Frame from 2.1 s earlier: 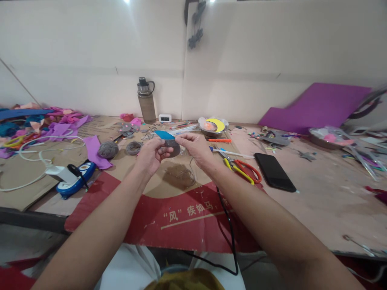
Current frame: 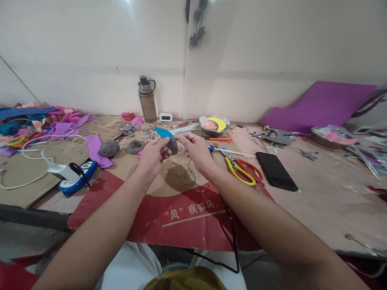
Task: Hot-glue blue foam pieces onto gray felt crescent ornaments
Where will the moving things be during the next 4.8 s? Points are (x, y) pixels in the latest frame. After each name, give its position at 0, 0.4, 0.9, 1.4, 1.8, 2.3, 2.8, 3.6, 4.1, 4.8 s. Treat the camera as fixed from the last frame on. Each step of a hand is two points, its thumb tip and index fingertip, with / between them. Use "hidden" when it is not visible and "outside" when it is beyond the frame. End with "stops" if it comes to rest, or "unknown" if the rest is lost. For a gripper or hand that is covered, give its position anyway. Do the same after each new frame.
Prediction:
blue crescent partly wrapped in gray yarn: (169, 141) (169, 140) (166, 139) (170, 140) (171, 143) (172, 142) (173, 141) (183, 140) (181, 141) (179, 142)
left hand: (172, 138)/(167, 141) (171, 138)/(167, 141) (170, 137)/(164, 141) (175, 139)/(171, 143) (173, 139)/(168, 143) (176, 139)/(170, 145) (176, 139)/(170, 142) (184, 144)/(183, 138) (180, 142)/(177, 138) (176, 144)/(176, 139)
right hand: (178, 136)/(176, 140) (183, 134)/(178, 140) (185, 139)/(182, 142) (182, 140)/(184, 143) (182, 137)/(180, 134) (181, 138)/(183, 143) stops

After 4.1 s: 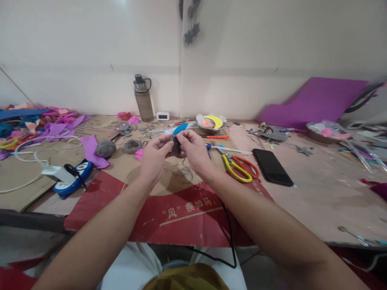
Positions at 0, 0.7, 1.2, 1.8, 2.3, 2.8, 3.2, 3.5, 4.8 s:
blue crescent partly wrapped in gray yarn: (177, 139) (175, 141) (174, 141) (147, 128) (154, 131) (158, 133) (161, 135) (164, 137) (165, 136)
blue hot glue gun: (209, 147) (209, 147) (209, 147) (209, 147) (209, 147) (201, 146) (192, 145) (190, 148) (192, 142)
left hand: (176, 141)/(173, 137) (172, 143)/(172, 138) (173, 139)/(171, 140) (141, 129)/(139, 129) (147, 131)/(146, 131) (151, 130)/(150, 131) (157, 130)/(156, 131) (160, 131)/(159, 133) (160, 132)/(159, 133)
right hand: (177, 135)/(180, 139) (177, 136)/(178, 140) (175, 137)/(178, 142) (186, 153)/(177, 154) (202, 141)/(205, 143) unknown

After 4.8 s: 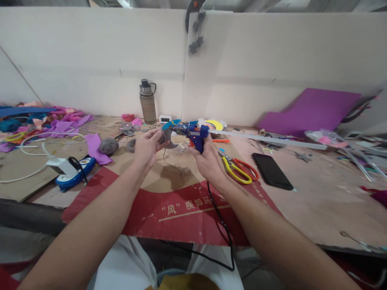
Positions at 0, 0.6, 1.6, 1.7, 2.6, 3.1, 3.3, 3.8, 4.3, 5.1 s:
blue crescent partly wrapped in gray yarn: (167, 134) (168, 134) (167, 133) (167, 133) (166, 131) (170, 131) (172, 133) (175, 136) stops
blue hot glue gun: (195, 133) (195, 133) (198, 132) (198, 132) (199, 147) (206, 153) (206, 153) hidden hidden hidden
left hand: (163, 130)/(162, 131) (163, 130)/(162, 131) (162, 129)/(161, 130) (161, 129)/(161, 130) (163, 129)/(162, 129) (166, 133)/(167, 131) (167, 132)/(167, 132) (170, 133)/(168, 134) (170, 134)/(168, 135) (169, 134)/(172, 133)
right hand: (191, 146)/(194, 125) (191, 147)/(196, 125) (194, 145)/(197, 126) (194, 145)/(197, 127) (198, 149)/(204, 153) (169, 139)/(175, 136) (178, 135)/(179, 137) (184, 130)/(187, 135) (186, 131)/(186, 135) (183, 129)/(186, 138)

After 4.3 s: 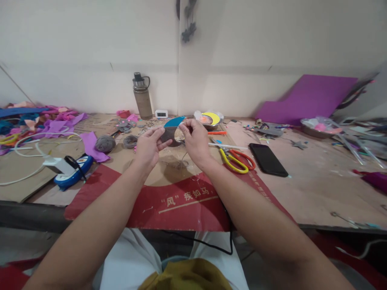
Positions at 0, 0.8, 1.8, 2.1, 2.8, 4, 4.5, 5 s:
blue crescent partly wrapped in gray yarn: (171, 130) (171, 131) (172, 134) (175, 133) (174, 135) (171, 134) (174, 135) (157, 128)
left hand: (165, 128)/(163, 130) (164, 128)/(167, 128) (169, 129)/(165, 132) (180, 136)/(171, 133) (176, 135)/(176, 138) (169, 133)/(161, 135) (168, 135)/(166, 134) (152, 128)/(149, 129)
right hand: (181, 124)/(182, 128) (178, 123)/(181, 132) (177, 127)/(176, 131) (178, 127)/(178, 132) (176, 130)/(176, 136) (180, 130)/(177, 130) (179, 129)/(179, 134) (168, 144)/(170, 149)

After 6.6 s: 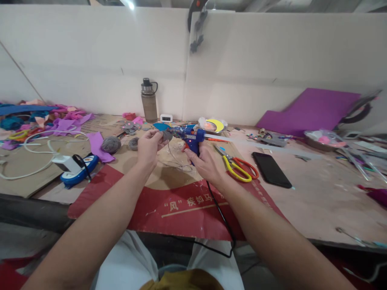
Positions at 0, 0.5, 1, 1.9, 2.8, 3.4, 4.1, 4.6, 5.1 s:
blue crescent partly wrapped in gray yarn: (164, 132) (166, 132) (166, 131) (166, 131) (165, 130) (169, 130) (175, 135) (176, 136) (176, 139)
blue hot glue gun: hidden hidden (194, 136) (199, 136) (201, 144) (211, 151) stops
left hand: (164, 132)/(159, 133) (165, 131)/(160, 133) (165, 132)/(159, 133) (164, 132)/(158, 133) (164, 131)/(158, 132) (167, 132)/(163, 133) (171, 136)/(165, 136) (171, 136)/(166, 135) (170, 137)/(171, 135)

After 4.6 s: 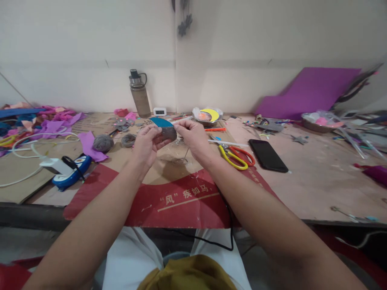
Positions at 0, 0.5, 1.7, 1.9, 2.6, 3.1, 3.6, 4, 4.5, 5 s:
blue crescent partly wrapped in gray yarn: (167, 130) (167, 133) (169, 132) (168, 132) (175, 130) (168, 130) (170, 129) (170, 128) (178, 133) (176, 135)
left hand: (161, 130)/(157, 129) (161, 131)/(161, 129) (169, 131)/(163, 127) (167, 131)/(162, 127) (180, 141)/(173, 134) (177, 139)/(168, 131) (178, 137)/(169, 129) (177, 137)/(168, 128) (178, 134)/(175, 130) (174, 131)/(172, 131)
right hand: (174, 125)/(173, 128) (171, 128)/(178, 134) (175, 127)/(180, 134) (174, 127)/(179, 133) (180, 128)/(183, 134) (176, 131)/(175, 135) stops

